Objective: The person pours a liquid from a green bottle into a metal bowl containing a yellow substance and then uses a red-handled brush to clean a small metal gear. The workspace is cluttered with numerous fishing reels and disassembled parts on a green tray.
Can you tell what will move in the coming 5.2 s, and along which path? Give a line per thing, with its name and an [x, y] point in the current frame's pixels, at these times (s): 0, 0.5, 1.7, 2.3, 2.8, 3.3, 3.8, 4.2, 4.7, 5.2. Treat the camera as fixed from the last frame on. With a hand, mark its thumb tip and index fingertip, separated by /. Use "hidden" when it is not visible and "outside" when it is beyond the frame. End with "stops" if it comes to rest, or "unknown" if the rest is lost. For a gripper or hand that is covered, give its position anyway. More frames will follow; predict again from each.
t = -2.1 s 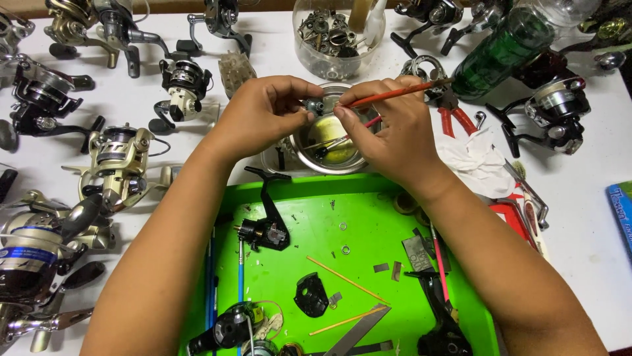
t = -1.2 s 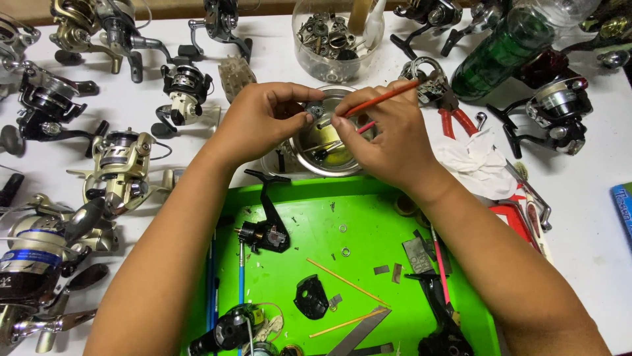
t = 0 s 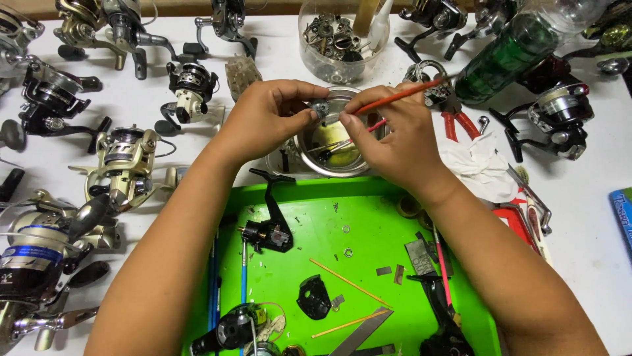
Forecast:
red-handled brush: [387, 100] [395, 100] [401, 101] [386, 100] [372, 95] [367, 96] [389, 94] [403, 88] [396, 86] [390, 92]

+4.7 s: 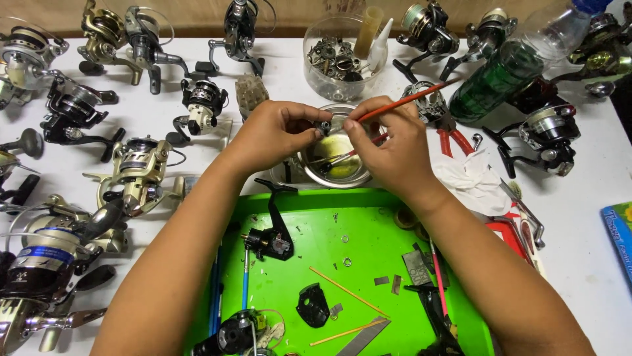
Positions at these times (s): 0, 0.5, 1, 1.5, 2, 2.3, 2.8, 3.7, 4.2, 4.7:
red-handled brush: [393, 105] [387, 110] [395, 107] [387, 108] [396, 114] [395, 117] [394, 117] [390, 114] stops

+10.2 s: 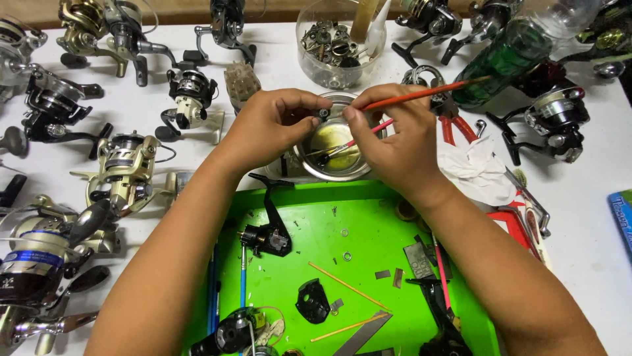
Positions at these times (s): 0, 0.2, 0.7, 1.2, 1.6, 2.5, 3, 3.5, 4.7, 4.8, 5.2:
red-handled brush: [407, 97] [403, 99] [406, 98] [406, 100] [371, 99] [368, 103] [403, 106] [400, 105] [402, 101] [382, 102] [405, 101]
right hand: [344, 110]/[350, 109] [345, 111]/[350, 109] [348, 110]/[352, 110] [346, 110]/[351, 111] [343, 121]/[344, 118] [348, 122]/[346, 119] [343, 111]/[349, 111] [342, 114]/[347, 114] [343, 110]/[348, 109] [339, 114]/[344, 112] [343, 110]/[349, 108]

